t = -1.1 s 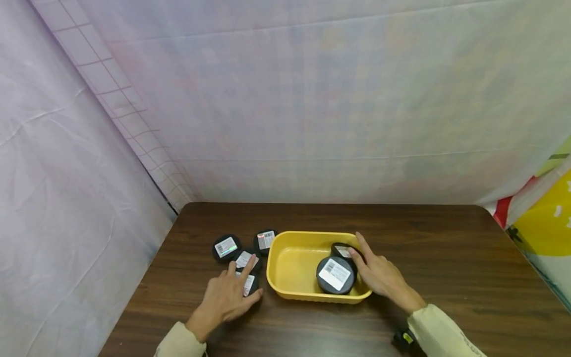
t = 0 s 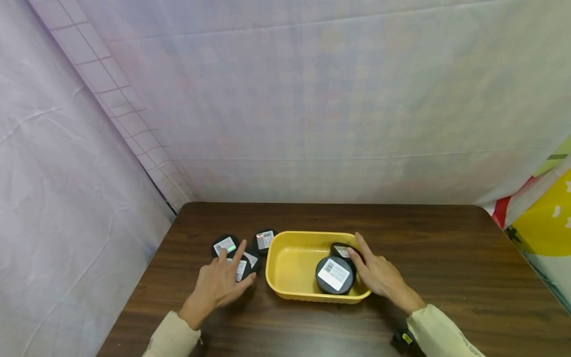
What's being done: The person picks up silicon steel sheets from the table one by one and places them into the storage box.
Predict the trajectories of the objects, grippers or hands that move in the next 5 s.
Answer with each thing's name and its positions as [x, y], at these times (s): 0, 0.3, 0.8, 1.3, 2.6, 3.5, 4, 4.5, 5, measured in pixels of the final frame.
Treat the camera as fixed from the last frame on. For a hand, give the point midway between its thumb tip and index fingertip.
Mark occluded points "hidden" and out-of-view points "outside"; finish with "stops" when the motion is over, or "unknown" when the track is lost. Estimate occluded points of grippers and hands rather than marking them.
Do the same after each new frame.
black round disc with white label: [236, 271] [235, 266] [240, 260] [252, 252] [290, 253] [298, 260] [298, 262] [299, 264] [297, 267]
left hand: [260, 254] [259, 250] [264, 245] [275, 238] [313, 243] [321, 251] [321, 252] [320, 254] [320, 258]

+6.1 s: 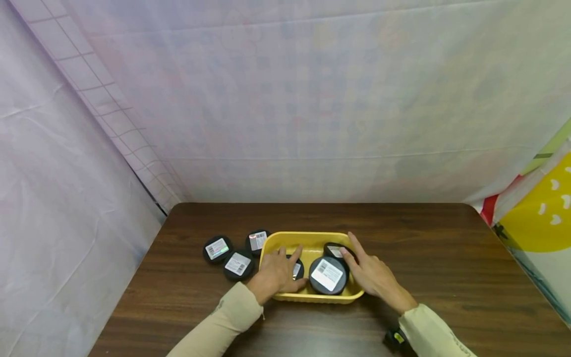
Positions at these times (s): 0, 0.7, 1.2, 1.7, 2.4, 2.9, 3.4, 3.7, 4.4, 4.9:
left hand: [313, 260] [312, 256] [307, 250] [299, 244] [278, 237] [256, 237] [239, 235] [235, 234] stops

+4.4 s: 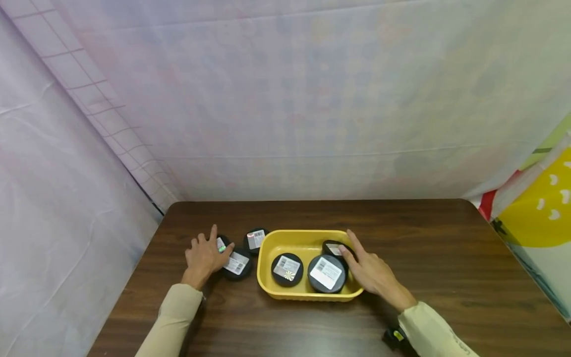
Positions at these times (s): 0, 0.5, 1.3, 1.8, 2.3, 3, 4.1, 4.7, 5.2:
black round disc with white label: [216, 247] [213, 247] [213, 247] [212, 247] [211, 247] [210, 246] [216, 241] [225, 241] [234, 241]
left hand: [233, 233] [231, 234] [231, 233] [230, 234] [229, 234] [229, 230] [237, 227] [247, 226] [257, 227]

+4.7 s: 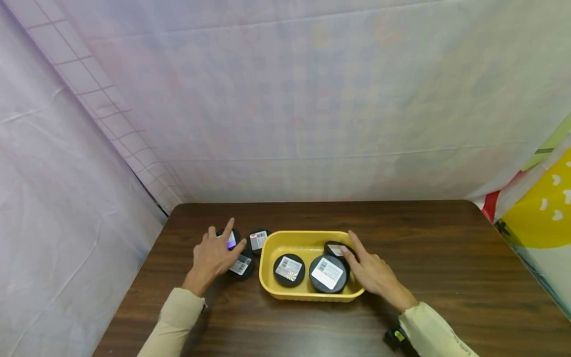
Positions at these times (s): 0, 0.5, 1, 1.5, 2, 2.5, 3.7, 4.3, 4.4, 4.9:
black round disc with white label: [227, 241] [236, 241] [245, 242] [250, 242] [256, 242] [262, 242] [282, 253] [286, 256] [287, 257] [291, 259]
left hand: [249, 227] [259, 227] [267, 228] [272, 228] [278, 229] [284, 231] [305, 243] [308, 247] [309, 247] [312, 252]

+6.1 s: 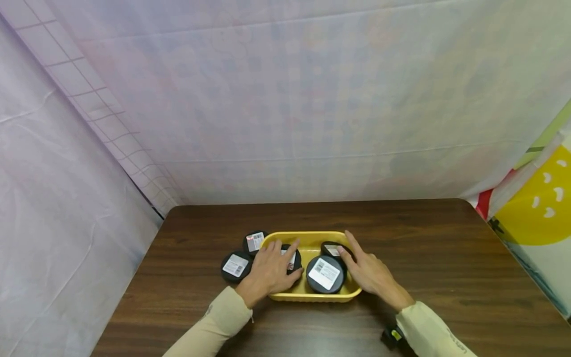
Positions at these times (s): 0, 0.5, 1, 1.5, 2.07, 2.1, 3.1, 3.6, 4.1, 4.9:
left hand: [309, 251] [310, 248] [309, 243] [292, 235] [269, 233] [268, 233] [251, 242] [251, 247] [253, 250] [261, 254]

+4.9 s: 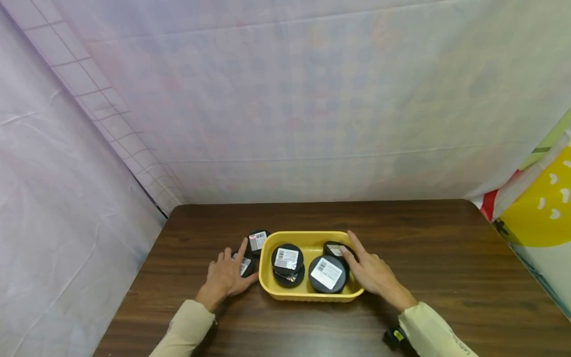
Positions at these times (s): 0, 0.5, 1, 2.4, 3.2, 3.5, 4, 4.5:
black round disc with white label: [240, 265] [240, 265] [240, 264] [236, 259] [237, 257] [238, 256] [239, 254] [242, 251]
left hand: [263, 253] [264, 254] [262, 253] [257, 245] [258, 244] [259, 242] [260, 239] [263, 237]

